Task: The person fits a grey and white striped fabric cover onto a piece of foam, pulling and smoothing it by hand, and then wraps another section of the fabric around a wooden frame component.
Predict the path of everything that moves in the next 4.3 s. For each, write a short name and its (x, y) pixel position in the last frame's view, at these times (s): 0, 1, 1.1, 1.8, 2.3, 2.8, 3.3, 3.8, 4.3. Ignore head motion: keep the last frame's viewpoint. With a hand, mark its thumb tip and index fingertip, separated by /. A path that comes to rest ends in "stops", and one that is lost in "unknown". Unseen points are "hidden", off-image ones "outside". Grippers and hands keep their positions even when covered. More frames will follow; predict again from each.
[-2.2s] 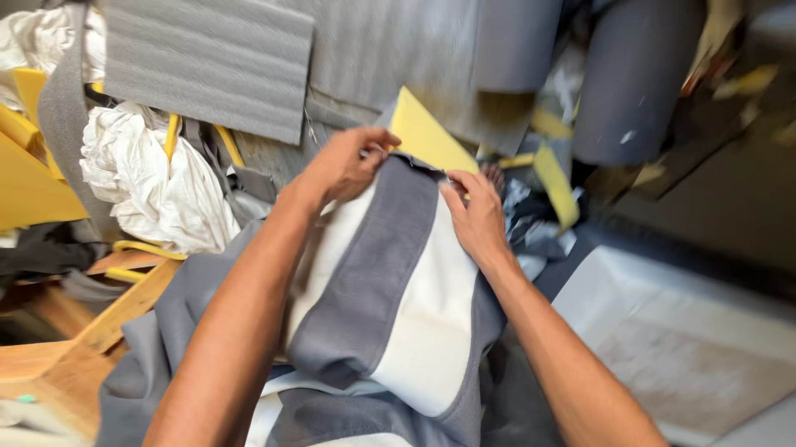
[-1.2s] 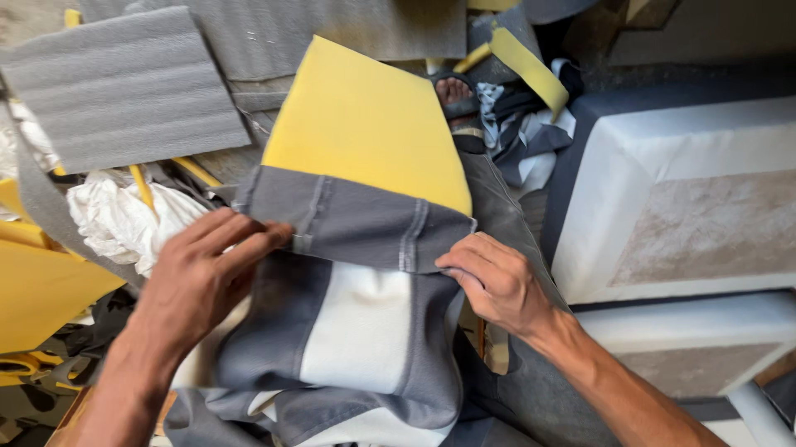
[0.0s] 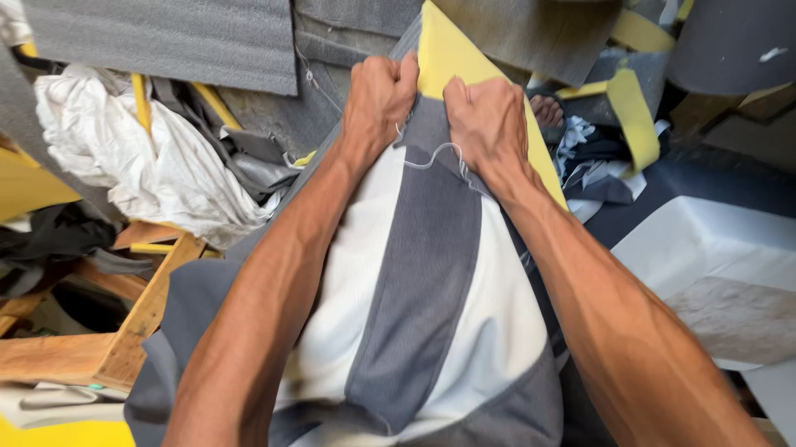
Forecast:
grey and white striped fabric cover: (417, 292) (436, 330) (428, 337) (347, 264) (442, 290) (410, 274) (403, 272) (437, 251) (426, 276)
left hand: (407, 66)/(390, 106) (566, 290)/(548, 269) (569, 295)/(538, 281) (535, 184)/(514, 179) (464, 77)/(424, 72) (414, 56)/(393, 100) (438, 50)/(420, 91) (447, 58)/(439, 55) (521, 118)/(505, 70)
right hand: (458, 89)/(470, 132) (566, 306)/(537, 283) (547, 310)/(528, 286) (489, 180)/(471, 189) (583, 188)/(575, 185) (446, 88)/(460, 130) (455, 94)/(462, 135) (468, 38)/(471, 29) (565, 204)/(546, 204)

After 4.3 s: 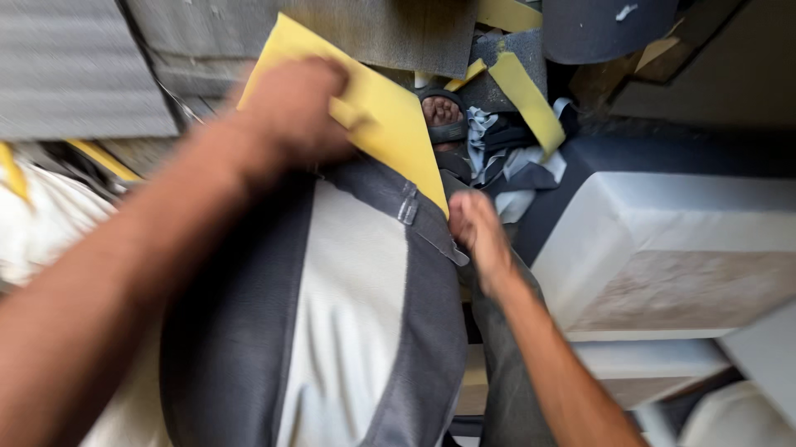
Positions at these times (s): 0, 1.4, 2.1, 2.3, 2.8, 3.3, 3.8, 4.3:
grey and white striped fabric cover: (323, 310) (283, 277) (281, 287) (271, 294) (300, 310) (281, 366) (321, 346) (334, 320)
left hand: (371, 124)/(347, 77) (470, 265)/(454, 203) (375, 439)/(346, 422) (338, 428)/(319, 430) (471, 420)/(478, 394) (202, 426)/(116, 398) (323, 200)/(341, 146) (327, 149)/(321, 146)
right hand: (468, 203)/(454, 205) (412, 195)/(418, 186) (433, 193)/(407, 211) (437, 186)/(412, 201) (429, 168)/(420, 184) (382, 201)/(381, 173) (449, 205)/(450, 192) (441, 238)/(438, 200)

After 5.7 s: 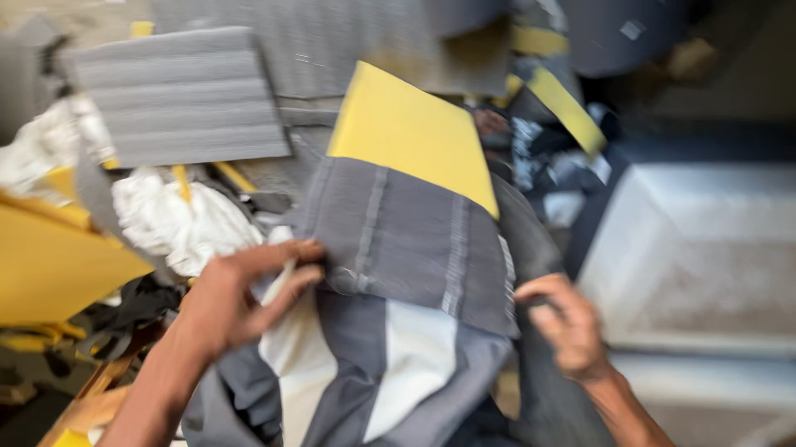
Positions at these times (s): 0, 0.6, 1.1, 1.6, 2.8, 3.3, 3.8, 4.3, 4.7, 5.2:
grey and white striped fabric cover: (392, 310) (359, 308) (365, 298) (401, 283) (362, 267) (354, 263) (353, 340) (331, 369) (345, 377) (341, 364)
left hand: (301, 285)/(307, 252) (337, 127)/(339, 152) (363, 120)/(363, 138) unknown
right hand: (533, 304)/(521, 285) (349, 131)/(378, 149) (386, 123)/(386, 120) (385, 98)/(387, 82) (492, 194)/(481, 193) (480, 184)/(478, 185) (480, 334)/(481, 322) (463, 333)/(454, 325) (590, 313)/(574, 310) (511, 397)/(499, 355)

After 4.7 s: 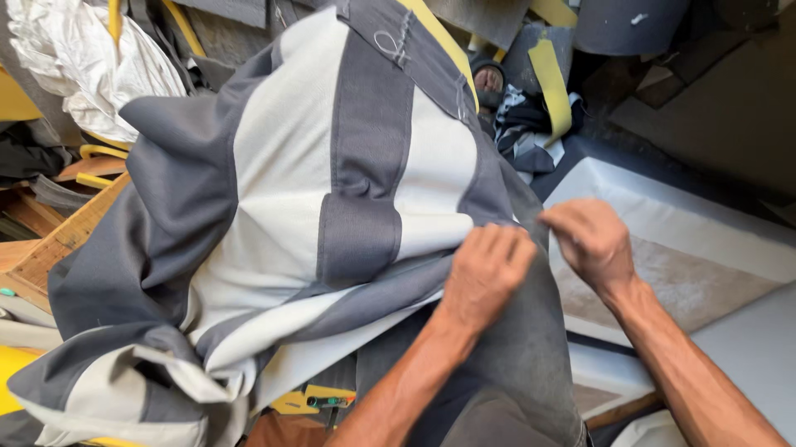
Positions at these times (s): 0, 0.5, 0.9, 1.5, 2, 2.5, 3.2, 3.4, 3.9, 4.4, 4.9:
grey and white striped fabric cover: (298, 223) (304, 199) (308, 191) (282, 198) (297, 194) (301, 203) (299, 193) (309, 194) (309, 205) (289, 265) (261, 286)
left hand: (522, 261)/(526, 244) (376, 232)/(314, 189) (296, 166)/(303, 148) (332, 165)/(308, 117) (284, 45)/(291, 35) (316, 72)/(312, 54) outside (339, 26)/(338, 15) (263, 11)/outside (294, 418)/(282, 397) (357, 432)/(360, 430)
right hand: (549, 225)/(540, 217) (470, 269)/(470, 231) (493, 245)/(476, 220) (372, 146)/(365, 93) (369, 79)/(364, 72) (353, 91)/(342, 61) (373, 59)/(374, 29) (378, 36)/(382, 26) (502, 122)/(501, 110) (554, 168)/(550, 153) (478, 384)/(482, 365)

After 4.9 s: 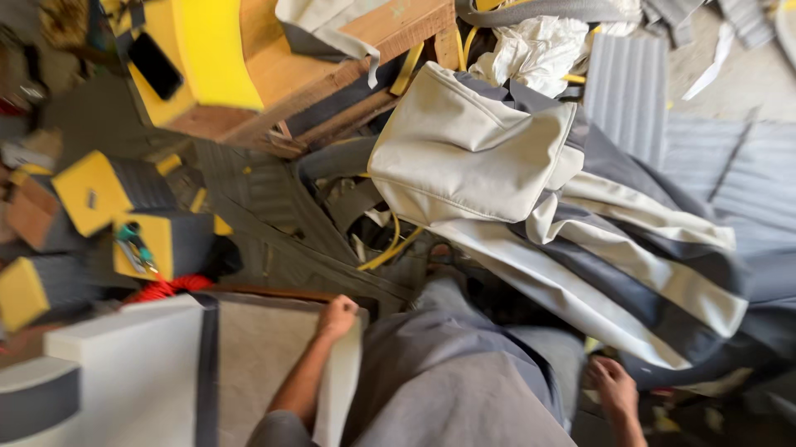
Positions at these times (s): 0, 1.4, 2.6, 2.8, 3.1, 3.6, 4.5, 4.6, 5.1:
grey and white striped fabric cover: (560, 205) (476, 152) (482, 184) (485, 173) (481, 185) (480, 193) (526, 169) (516, 162) (499, 138)
left hand: (358, 301)/(355, 303) (362, 179)/(360, 175) (400, 90)/(400, 84) (388, 92)/(386, 74) (382, 92)/(389, 97) (403, 72)/(407, 89) (401, 86)/(404, 101) (387, 103)/(393, 112) (374, 173)/(384, 178)
right hand: (593, 352)/(590, 350) (368, 145)/(367, 147) (434, 75)/(437, 80) (445, 71)/(446, 77) (446, 84)/(451, 88) (424, 82)/(437, 89) (434, 87)/(446, 87) (408, 95)/(417, 92) (362, 166)/(377, 162)

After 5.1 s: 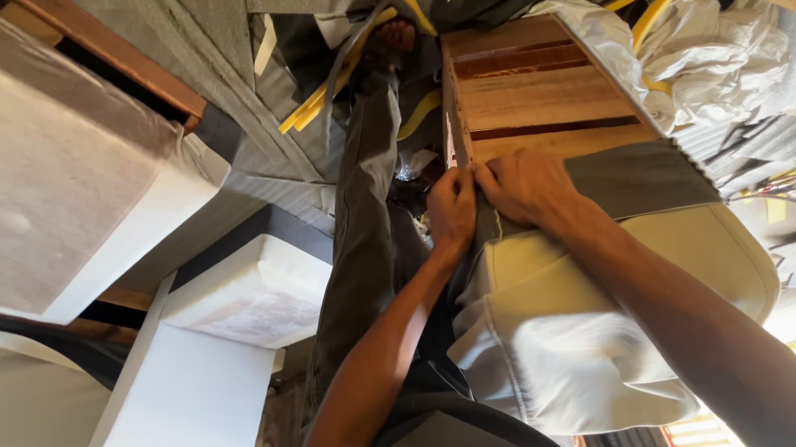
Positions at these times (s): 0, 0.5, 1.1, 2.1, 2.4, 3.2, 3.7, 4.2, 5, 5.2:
grey and white striped fabric cover: (603, 286) (586, 256) (619, 270) (574, 296) (570, 295) (578, 295) (590, 325) (591, 301) (569, 351) (562, 358)
left hand: (466, 169)/(466, 181) (445, 131)/(447, 147) (505, 364)/(483, 323) (492, 344)/(469, 336) (486, 336)/(474, 341) (451, 214)/(455, 197) (452, 337)/(459, 326) (660, 210)/(678, 189) (626, 401)/(681, 386) (510, 306)/(535, 291)
right hand: (473, 166)/(493, 175) (453, 118)/(476, 128) (530, 315)/(545, 300) (507, 396)/(531, 359) (501, 384)/(509, 365) (510, 195)/(499, 177) (553, 327)/(527, 293) (667, 223)/(659, 207) (667, 359)/(642, 350) (676, 321)/(665, 313)

